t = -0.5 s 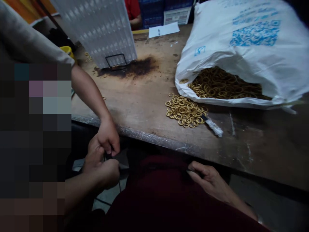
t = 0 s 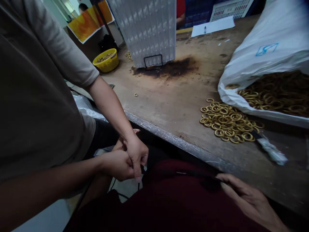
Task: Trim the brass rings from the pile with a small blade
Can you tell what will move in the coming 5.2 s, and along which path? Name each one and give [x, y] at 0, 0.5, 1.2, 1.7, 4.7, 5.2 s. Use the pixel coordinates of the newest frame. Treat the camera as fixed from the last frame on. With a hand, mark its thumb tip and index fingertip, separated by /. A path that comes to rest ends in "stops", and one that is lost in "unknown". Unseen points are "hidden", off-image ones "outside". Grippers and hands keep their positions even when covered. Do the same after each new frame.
left hand: [141, 174]/[138, 171] [139, 178]/[140, 180] [145, 177]/[148, 176] [166, 177]/[163, 176] unknown
right hand: [221, 185]/[217, 183] [218, 183]/[214, 179] [214, 182]/[210, 180] [213, 173]/[208, 178] unknown

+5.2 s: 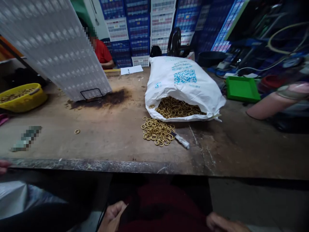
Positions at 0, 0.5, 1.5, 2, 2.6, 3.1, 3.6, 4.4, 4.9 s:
small blade with white wrapped handle: [181, 140] [181, 142] [182, 141] [138, 204] [163, 189] [179, 158] [174, 152] [162, 150] [159, 152]
brass ring: hidden hidden hidden [144, 143] [144, 143] [144, 143] [144, 144] [149, 155] [150, 159]

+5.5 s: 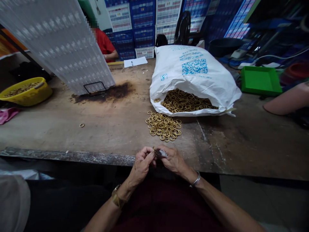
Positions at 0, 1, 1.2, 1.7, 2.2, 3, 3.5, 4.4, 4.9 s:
small blade with white wrapped handle: [162, 153] [162, 142] [153, 138] [154, 136] [155, 136] [163, 136] [165, 136] [158, 140] [152, 132]
brass ring: [154, 151] [153, 159] [144, 158] [139, 156] hidden hidden hidden hidden hidden
brass ring: hidden hidden hidden hidden [151, 139] [156, 141] [155, 142] [155, 146] [144, 153]
left hand: [155, 152]/[155, 155] [153, 160]/[155, 165] [145, 153]/[146, 157] [140, 146]/[141, 151] [154, 142]/[152, 139] [157, 141]/[157, 144] [153, 143]/[154, 146] [153, 148]/[153, 152] [143, 144]/[146, 147]
right hand: [161, 155]/[157, 154] [164, 144]/[162, 140] [157, 140]/[155, 135] [157, 138]/[157, 138] [157, 138]/[158, 137] [156, 137]/[158, 141] [159, 138]/[158, 139] [160, 142]/[159, 141] [157, 132]/[155, 132]

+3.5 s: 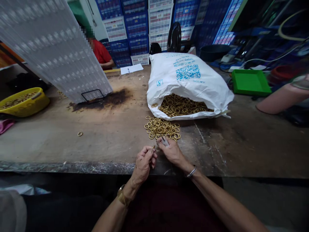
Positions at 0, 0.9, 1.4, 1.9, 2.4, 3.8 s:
small blade with white wrapped handle: [165, 141] [158, 145] [152, 137] [168, 133] [163, 141] [160, 143]
brass ring: [154, 148] [155, 152] [144, 160] hidden hidden hidden
brass ring: hidden hidden hidden [157, 142] [155, 153] [152, 152]
left hand: [153, 149]/[153, 152] [152, 154]/[153, 159] [142, 151]/[146, 154] [151, 146]/[150, 139] [154, 154]/[157, 148] [150, 150]/[152, 154]
right hand: [158, 144]/[158, 144] [160, 147]/[159, 146] [156, 138]/[154, 137] [160, 141]/[161, 141] [158, 152]/[158, 151] [154, 147]/[155, 149]

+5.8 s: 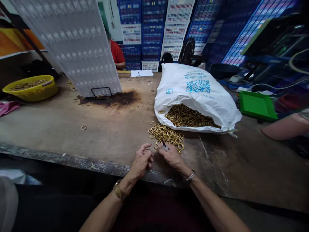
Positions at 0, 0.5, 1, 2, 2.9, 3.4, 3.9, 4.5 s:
small blade with white wrapped handle: [165, 147] [163, 147] [166, 146] [158, 157] [149, 140] [159, 148] [152, 150] [159, 149]
brass ring: [156, 148] [155, 152] [156, 153] [153, 154] [144, 163] hidden hidden hidden
brass ring: hidden hidden hidden hidden hidden [152, 151] [142, 150] [151, 152]
left hand: [152, 150]/[150, 148] [155, 153]/[156, 155] [156, 153]/[154, 156] [154, 152]/[152, 158] [146, 158]/[148, 158] [136, 148]/[135, 152] [145, 149]/[142, 150] [153, 153]/[154, 154]
right hand: [158, 148]/[160, 151] [157, 149]/[158, 153] [159, 150]/[159, 153] [160, 159]/[157, 159] [155, 140]/[153, 140] [159, 150]/[159, 149] [155, 152]/[154, 151] [154, 149]/[155, 155]

